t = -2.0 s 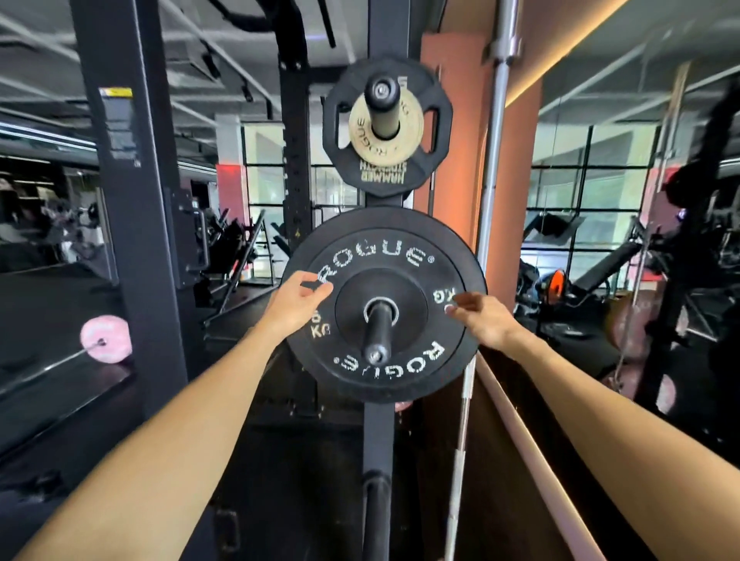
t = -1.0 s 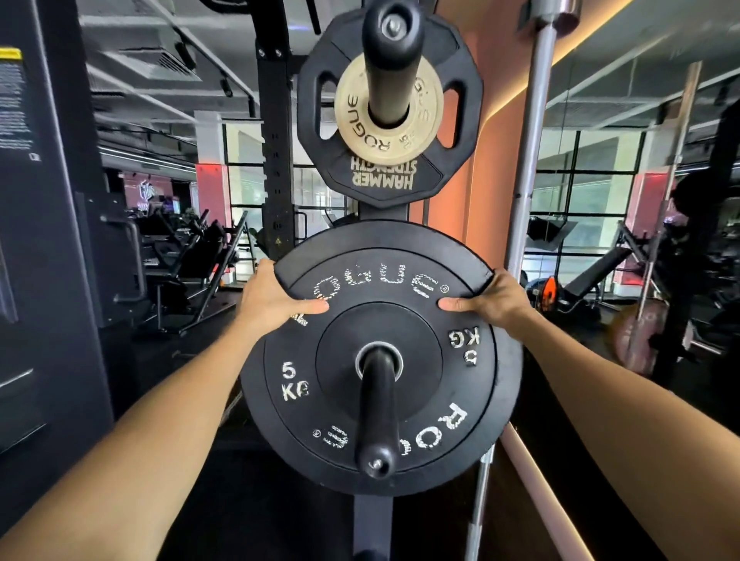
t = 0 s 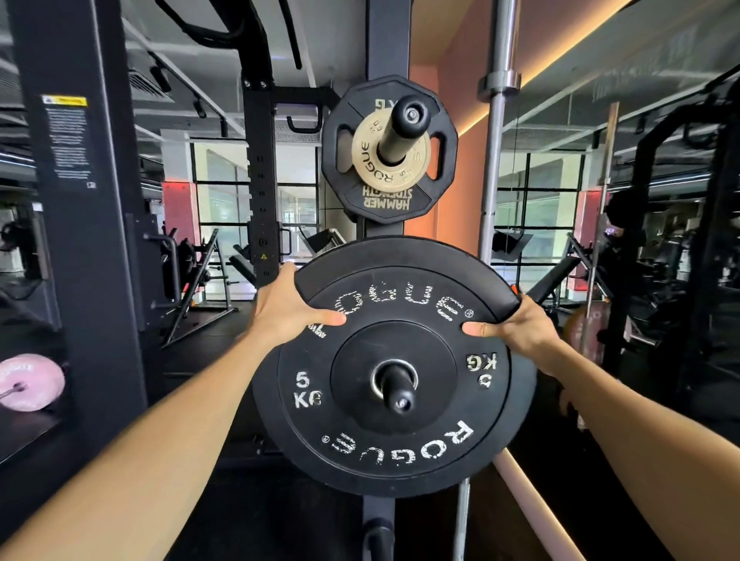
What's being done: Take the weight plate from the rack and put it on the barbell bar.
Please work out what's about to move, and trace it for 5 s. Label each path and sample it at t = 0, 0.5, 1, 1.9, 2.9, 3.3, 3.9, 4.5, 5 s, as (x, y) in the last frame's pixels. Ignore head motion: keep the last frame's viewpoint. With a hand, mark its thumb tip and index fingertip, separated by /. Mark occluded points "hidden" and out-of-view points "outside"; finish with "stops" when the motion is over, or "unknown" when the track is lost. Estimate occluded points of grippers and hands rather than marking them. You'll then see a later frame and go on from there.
black 5 kg Rogue weight plate: (394, 370) (390, 441) outside outside outside outside outside outside outside
left hand: (347, 319)/(304, 282) (316, 365)/(257, 303) outside outside outside outside outside outside outside
right hand: (464, 332)/(485, 301) (487, 367)/(500, 325) (187, 414)/(275, 319) outside outside outside outside outside outside

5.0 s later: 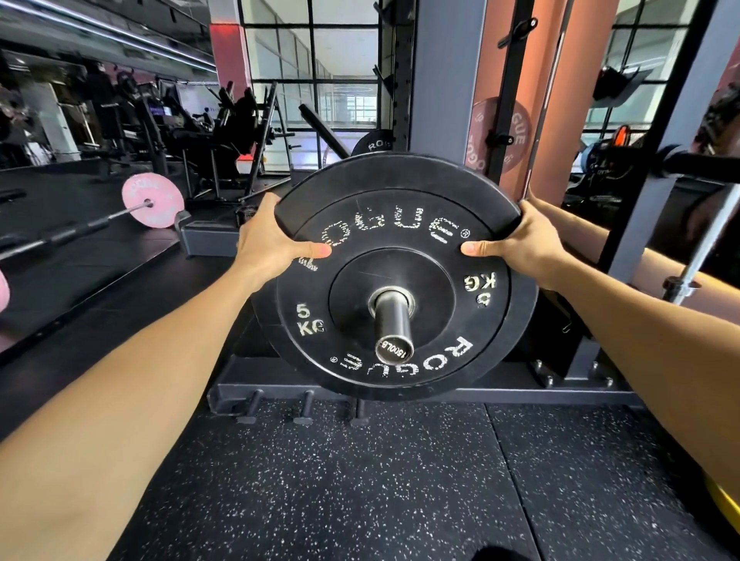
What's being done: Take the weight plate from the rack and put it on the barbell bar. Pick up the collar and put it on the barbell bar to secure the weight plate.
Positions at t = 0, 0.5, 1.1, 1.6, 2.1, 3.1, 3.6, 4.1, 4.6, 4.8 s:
black 5 kg Rogue weight plate: (394, 287) (391, 257) (389, 233) stops
black barbell collar clamp: hidden (255, 215) (255, 215) (255, 215) (255, 215) (255, 215) (252, 220) (244, 191) (280, 175) (300, 189)
left hand: (335, 246)/(294, 210) (344, 221)/(312, 191) (349, 204)/(323, 184) (351, 200)/(325, 182) (343, 201)/(318, 182) (250, 213)/(249, 214) (237, 221)/(238, 221) (223, 186)/(224, 186) (249, 157)/(257, 171) (267, 171)/(277, 194)
right hand: (459, 247)/(488, 215) (443, 222)/(469, 200) (429, 202)/(452, 181) (426, 198)/(448, 177) (423, 199)/(452, 165) (277, 193)/(289, 192) (277, 221)/(276, 215) (267, 189)/(270, 185) (302, 152)/(302, 167) (325, 161)/(329, 186)

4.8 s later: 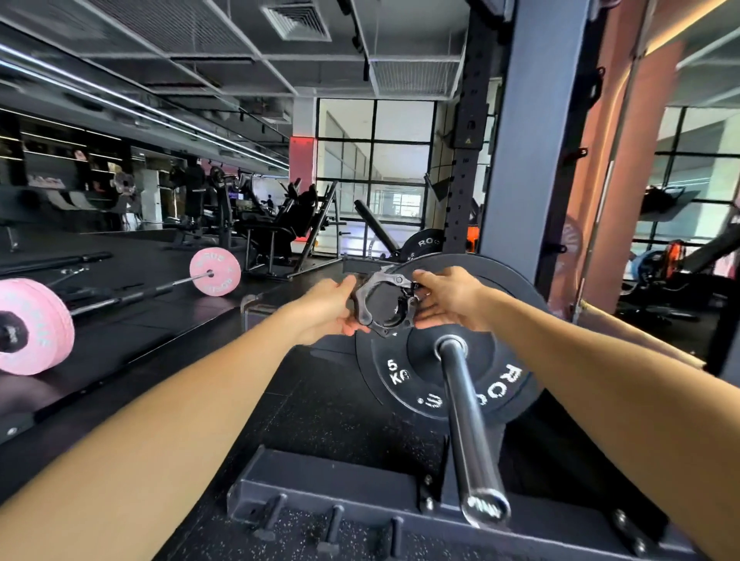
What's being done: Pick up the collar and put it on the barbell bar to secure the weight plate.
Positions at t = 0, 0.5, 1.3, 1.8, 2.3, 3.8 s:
black barbell collar clamp: (385, 302) (485, 445) (488, 506) (475, 445) (461, 382) (456, 348)
left hand: (356, 283)/(361, 304) (463, 418)/(465, 431) (464, 456)/(445, 469) (453, 415)/(437, 428) (443, 364)/(434, 378) (447, 337)/(439, 350)
right hand: (415, 279)/(415, 303) (530, 410)/(532, 453) (555, 508)/(529, 505) (527, 450)/(514, 453) (490, 382)/(484, 386) (471, 320)/(477, 336)

